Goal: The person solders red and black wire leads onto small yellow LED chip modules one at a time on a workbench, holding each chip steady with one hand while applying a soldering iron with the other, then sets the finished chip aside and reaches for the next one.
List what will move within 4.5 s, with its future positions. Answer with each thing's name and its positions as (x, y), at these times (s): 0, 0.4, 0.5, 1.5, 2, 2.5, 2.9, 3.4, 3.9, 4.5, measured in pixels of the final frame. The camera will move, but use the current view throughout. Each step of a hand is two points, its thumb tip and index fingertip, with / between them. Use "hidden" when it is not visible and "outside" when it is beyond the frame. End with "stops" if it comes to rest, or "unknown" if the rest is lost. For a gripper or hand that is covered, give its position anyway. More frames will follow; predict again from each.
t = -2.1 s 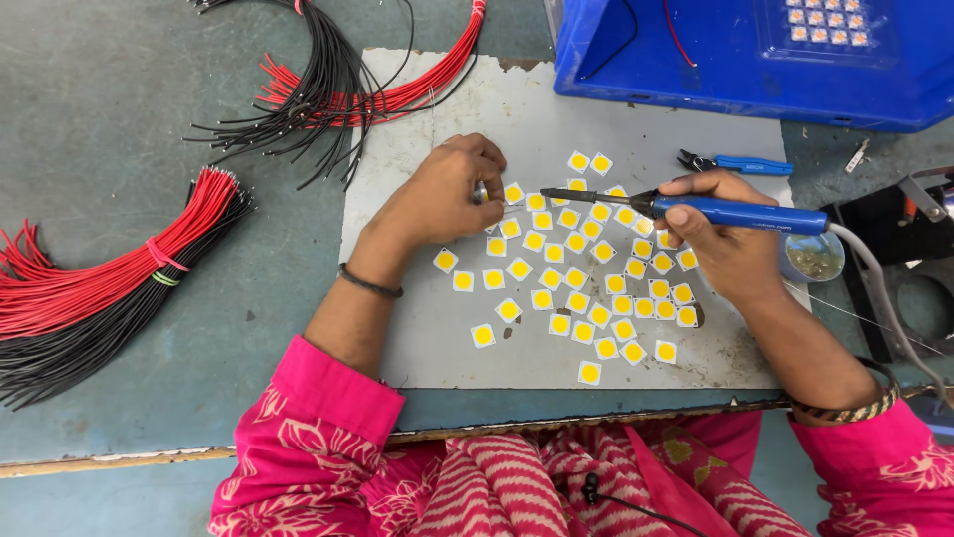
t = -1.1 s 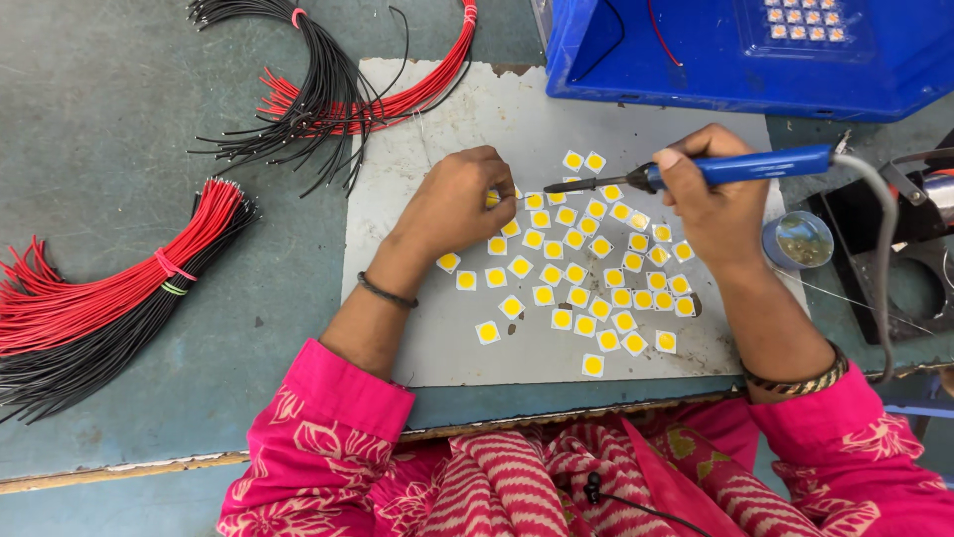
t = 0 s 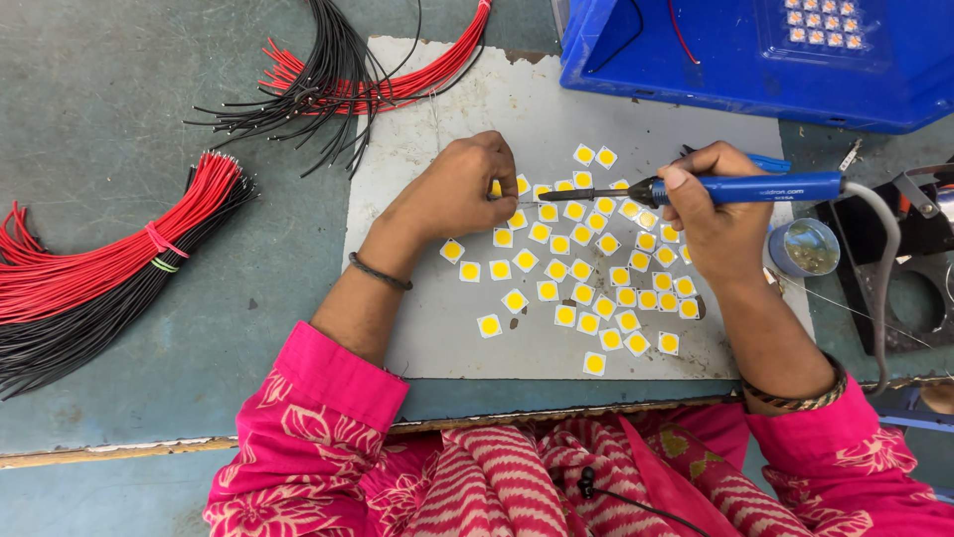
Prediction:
blue soldering iron: (704, 189) (696, 191) (697, 190) (700, 197) (751, 194) (758, 187) (761, 190) (745, 193) (842, 179) outside
thin piece of solder wire: (519, 201) (520, 202) (520, 201) (524, 210) (553, 213) (576, 208) (574, 209) (568, 212) (595, 184) (802, 182)
left hand: (507, 205)/(507, 199) (505, 205)/(504, 199) (506, 202)/(504, 196) (511, 210)/(511, 204) (543, 213)/(542, 206) (568, 208)/(566, 200) (563, 210)/(561, 202) (555, 214)/(556, 208) (587, 190)/(583, 184) (795, 188)/(790, 181)
right hand: (673, 171)/(675, 181) (661, 176)/(666, 182) (660, 173)/(665, 181) (664, 181)/(670, 189) (723, 174)/(720, 192) (721, 169)/(726, 189) (727, 174)/(727, 193) (707, 179)/(717, 199) (815, 157)/(810, 178) outside

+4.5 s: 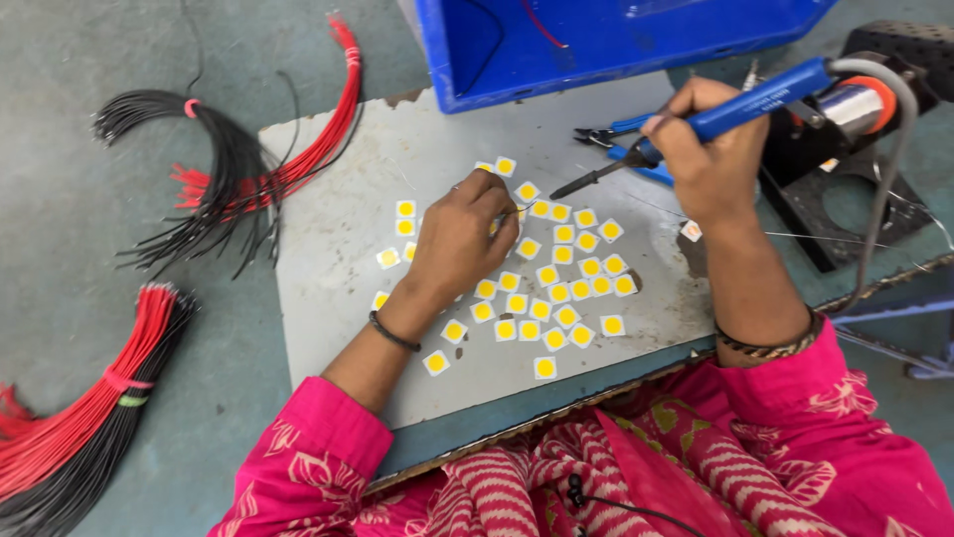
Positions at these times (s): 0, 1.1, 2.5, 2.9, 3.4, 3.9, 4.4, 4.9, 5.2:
blue soldering iron: (701, 127) (711, 110) (717, 114) (712, 117) (693, 126) (679, 130) (656, 141) (642, 150) (685, 135)
thin piece of solder wire: (517, 210) (543, 206) (556, 217) (557, 217) (538, 218) (534, 220) (510, 223) (506, 224) (507, 238)
left hand: (513, 217)/(508, 213) (537, 211)/(532, 206) (552, 224)/(547, 218) (554, 224)/(547, 220) (531, 223)/(522, 222) (525, 224)/(517, 224) (501, 227)/(492, 227) (501, 228)/(492, 227) (507, 241)/(500, 234)
right hand: (660, 118)/(667, 142) (675, 100)/(670, 123) (684, 110)/(676, 124) (682, 114)/(672, 126) (664, 118)/(658, 130) (650, 127)/(643, 135) (624, 138)/(620, 145) (613, 147)/(611, 153) (661, 132)/(651, 144)

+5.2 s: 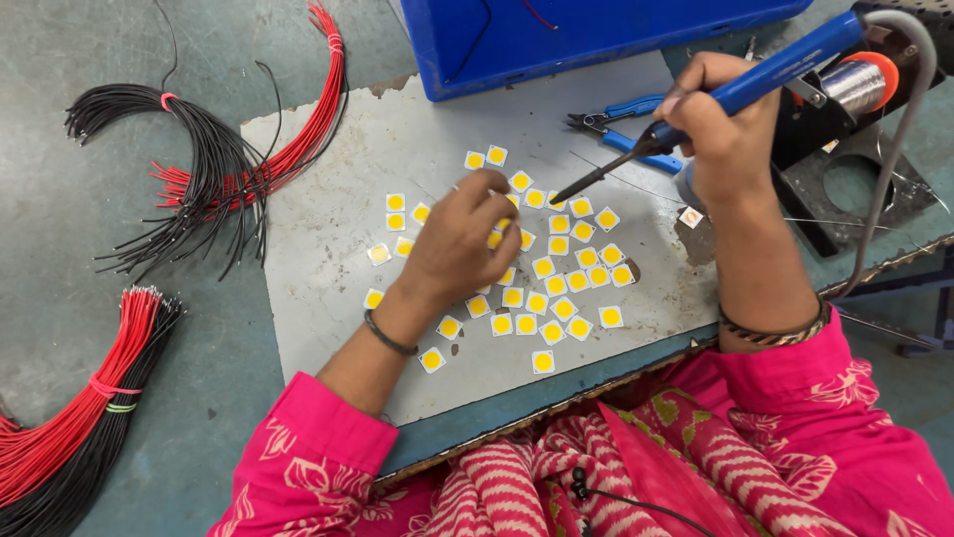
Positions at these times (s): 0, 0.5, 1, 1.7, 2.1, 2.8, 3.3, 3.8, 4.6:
blue soldering iron: (711, 104) (675, 116) (707, 94) (736, 144) (727, 153) (715, 161) (756, 167) (744, 170) (823, 170)
thin piece of solder wire: (516, 224) hidden hidden hidden hidden hidden (564, 218) (556, 218) (619, 215)
left hand: (515, 227)/(508, 220) (520, 237)/(512, 236) (517, 240)/(507, 240) (526, 206)/(517, 210) (534, 217)/(526, 217) (525, 219)/(516, 221) (543, 228)/(543, 224) (530, 232)/(534, 227) (602, 224)/(594, 224)
right hand: (684, 101)/(672, 116) (639, 110)/(642, 124) (680, 80)/(679, 103) (715, 123)/(715, 142) (704, 133)/(705, 150) (695, 143)/(697, 160) (736, 151)/(737, 166) (721, 154)/(721, 172) (801, 149)/(795, 168)

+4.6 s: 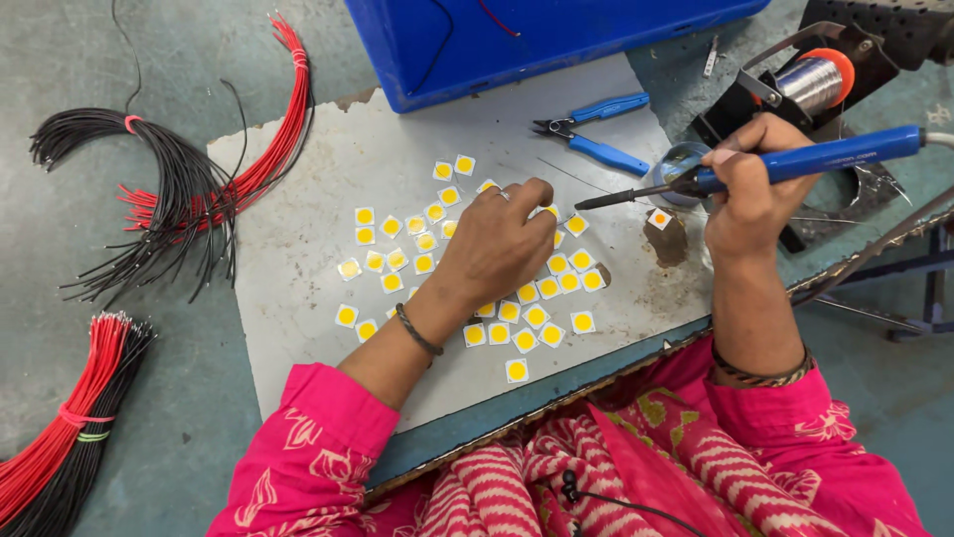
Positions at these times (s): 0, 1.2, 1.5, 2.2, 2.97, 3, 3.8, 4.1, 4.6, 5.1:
blue soldering iron: (754, 170) (739, 178) (751, 179) (733, 187) (743, 188) (743, 188) (705, 230) (698, 236) (693, 233) (688, 232)
thin piece of solder wire: (559, 222) (551, 245) (555, 242) (547, 239) (547, 248) (547, 248) hidden hidden (521, 261) (519, 265)
left hand: (543, 232)/(534, 233) (540, 253)/(531, 252) (543, 254)/(534, 253) (536, 259)/(528, 255) (538, 260)/(530, 256) (538, 261)/(530, 256) (509, 264)/(505, 260) (499, 262)/(493, 259) (504, 268)/(497, 269) (503, 273)/(502, 268)
right hand: (732, 150)/(729, 169) (716, 165)/(711, 185) (730, 165)/(722, 182) (708, 178)/(702, 189) (720, 176)/(714, 193) (720, 176)/(712, 193) (696, 214)/(692, 221) (684, 226)/(676, 229) (680, 223)/(671, 224) (677, 222)/(667, 224)

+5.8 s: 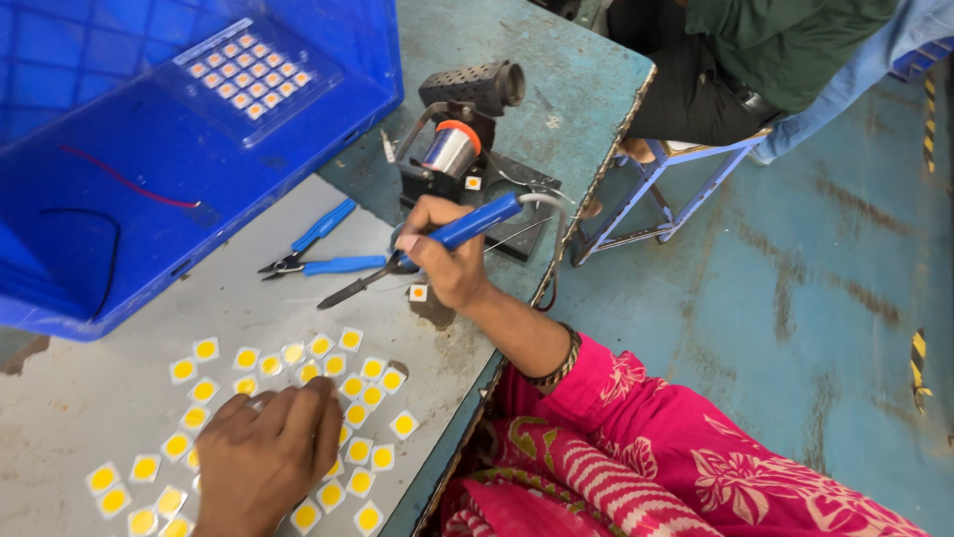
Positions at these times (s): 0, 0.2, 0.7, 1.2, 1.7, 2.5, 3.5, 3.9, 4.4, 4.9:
blue soldering iron: (429, 245) (444, 253) (526, 253) (503, 263) (490, 273) (501, 273) (467, 292) (459, 294) (478, 283) (452, 272)
thin piece of solder wire: hidden hidden hidden hidden (341, 382) (307, 407) (303, 412) (302, 408) (296, 410) (293, 411)
left hand: (328, 389)/(311, 412) (332, 423)/(324, 421) (355, 432)/(347, 419) (333, 403)/(322, 394) (332, 407)/(322, 396) (302, 415)/(286, 416) (296, 423)/(281, 423) (298, 418)/(285, 420) (291, 423)/(279, 425) (292, 426)/(281, 425)
right hand: (412, 239)/(412, 246) (429, 248)/(430, 246) (522, 253)/(521, 238) (486, 252)/(500, 250) (465, 261)/(481, 262) (474, 264)/(492, 265) (438, 288)/(457, 283) (431, 290)/(447, 288) (450, 276)/(465, 268) (423, 276)/(446, 274)

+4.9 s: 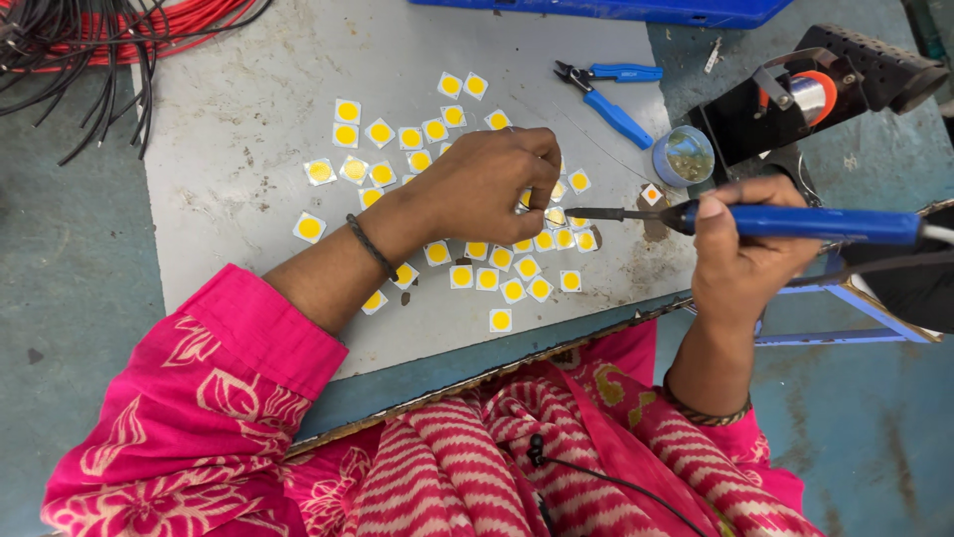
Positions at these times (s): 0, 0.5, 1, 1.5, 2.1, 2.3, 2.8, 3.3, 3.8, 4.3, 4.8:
blue soldering iron: (742, 219) (804, 252) (723, 204) (711, 193) (702, 191) (746, 182) (712, 182) (714, 186) (716, 186) (708, 162) (703, 163)
thin piece of solder wire: (543, 212) (556, 231) (523, 195) (518, 198) (517, 198) (520, 184) (515, 172) stops
left hand: (534, 221)/(523, 213) (549, 232)/(540, 228) (510, 205)/(503, 200) (506, 205)/(499, 201) (508, 206)/(501, 200) (511, 190)/(503, 185) (507, 178)/(501, 169) (502, 173)/(496, 169) (504, 175)/(497, 171) stops
right hand: (719, 203)/(728, 217) (797, 226)/(794, 240) (700, 181)/(707, 190) (687, 169)/(694, 178) (673, 172)/(678, 186) (726, 155)/(733, 165) (682, 164)/(688, 176) (679, 169)/(687, 181) (676, 172)/(687, 182) (680, 139)/(690, 147) (678, 142)/(685, 152)

